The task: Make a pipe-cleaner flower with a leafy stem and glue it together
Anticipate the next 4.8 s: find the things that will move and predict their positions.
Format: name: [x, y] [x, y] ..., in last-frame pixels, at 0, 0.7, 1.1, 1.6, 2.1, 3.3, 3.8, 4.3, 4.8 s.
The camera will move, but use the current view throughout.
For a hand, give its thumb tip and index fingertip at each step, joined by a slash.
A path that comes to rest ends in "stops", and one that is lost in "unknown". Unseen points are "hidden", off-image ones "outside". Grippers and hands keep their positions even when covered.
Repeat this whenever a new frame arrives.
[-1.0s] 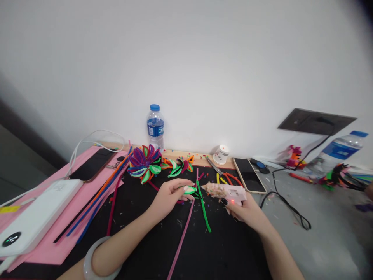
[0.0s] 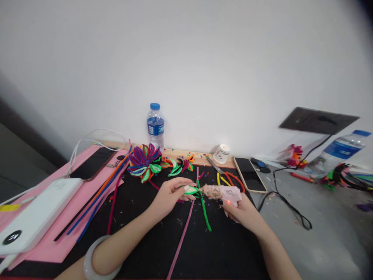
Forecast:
pink hot glue gun: [226, 193] [227, 193] [227, 193] [227, 193] [227, 193] [234, 193] stops
right hand: [222, 202]/[225, 207] [222, 203]/[228, 211] [222, 202]/[228, 212] [222, 202]/[228, 211] [222, 203]/[228, 212] [227, 200]/[226, 203] [228, 201]/[227, 205] [231, 199]/[225, 203] [228, 202]/[225, 203]

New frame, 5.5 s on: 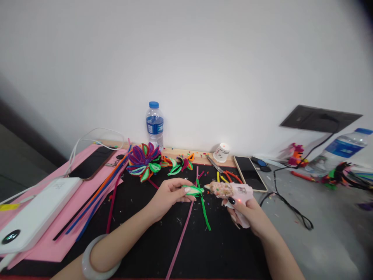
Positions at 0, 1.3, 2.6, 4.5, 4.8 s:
pink hot glue gun: [235, 192] [232, 194] [233, 193] [287, 191] [289, 198]
right hand: [230, 199]/[226, 202] [225, 201]/[225, 205] [227, 199]/[228, 203] [290, 191]/[299, 192] [251, 187]/[246, 180]

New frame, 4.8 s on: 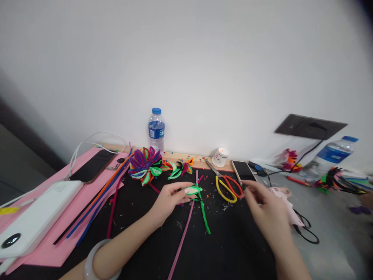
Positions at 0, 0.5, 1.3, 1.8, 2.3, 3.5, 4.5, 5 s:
green and white pipe-cleaner leaf: [194, 191] [194, 188] [219, 180] [211, 194] [209, 197] stops
left hand: [190, 189]/[192, 185] [191, 190]/[190, 183] [198, 210]/[206, 210] [205, 241]/[212, 230] stops
right hand: [248, 191]/[244, 184] [197, 194]/[191, 187] [221, 184]/[216, 179] [211, 192]/[215, 194] [210, 195]/[215, 199] stops

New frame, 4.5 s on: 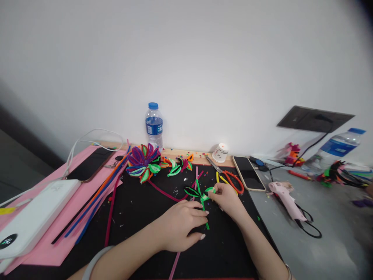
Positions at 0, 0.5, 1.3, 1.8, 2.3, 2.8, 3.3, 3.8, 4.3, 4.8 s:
left hand: [205, 238]/[212, 227] [205, 237]/[212, 227] [203, 237]/[210, 228] [203, 237]/[210, 229] [202, 236]/[209, 228] [202, 237]/[209, 228] [202, 236]/[209, 228] [202, 236]/[209, 229] [202, 235]/[209, 228] [189, 195]/[199, 187]

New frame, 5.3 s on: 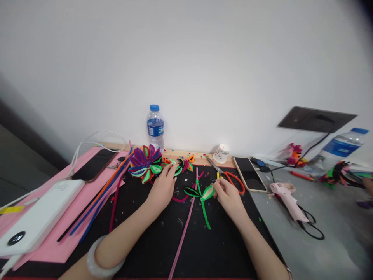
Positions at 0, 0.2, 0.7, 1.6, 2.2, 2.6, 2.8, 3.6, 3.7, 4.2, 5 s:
green, black and white pipe-cleaner leaf: [178, 170] [177, 170] [192, 177] [201, 191] [201, 192] [202, 192] [202, 193] [193, 192] [190, 191] [187, 191] [188, 187]
left hand: [174, 178]/[179, 165] [172, 177]/[179, 165] [183, 183]/[188, 185] [195, 200]/[200, 201] [195, 199]/[197, 200] [196, 202]/[203, 200] [196, 202]/[198, 202] [192, 193]/[195, 182] [189, 192]/[194, 180] [185, 193]/[186, 183] [189, 188]/[189, 184]
right hand: [214, 181]/[215, 189] [215, 181]/[215, 190] [217, 181]/[215, 185] [209, 190]/[212, 198] [208, 191]/[212, 198] [209, 191]/[212, 199] [209, 190]/[212, 199] [217, 188]/[213, 189] [221, 188]/[219, 190] [225, 182]/[229, 191] [281, 201]/[293, 200]

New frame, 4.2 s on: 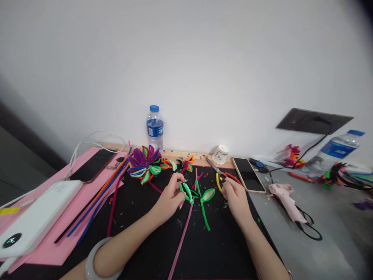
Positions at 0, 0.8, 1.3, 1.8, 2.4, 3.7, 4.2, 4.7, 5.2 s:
pink hot glue gun: [285, 198] [284, 195] [291, 192] [293, 181] [225, 192] stops
left hand: [184, 194]/[185, 184] [188, 189]/[188, 185] [186, 187]/[189, 181] [190, 191]/[192, 188] stops
right hand: [224, 183]/[228, 192] [279, 202]/[290, 200] [287, 200]/[293, 199] [277, 187]/[278, 189] [219, 201]/[221, 207] [219, 201]/[223, 214] [220, 199]/[224, 210] [219, 202]/[220, 205] [220, 201]/[222, 206]

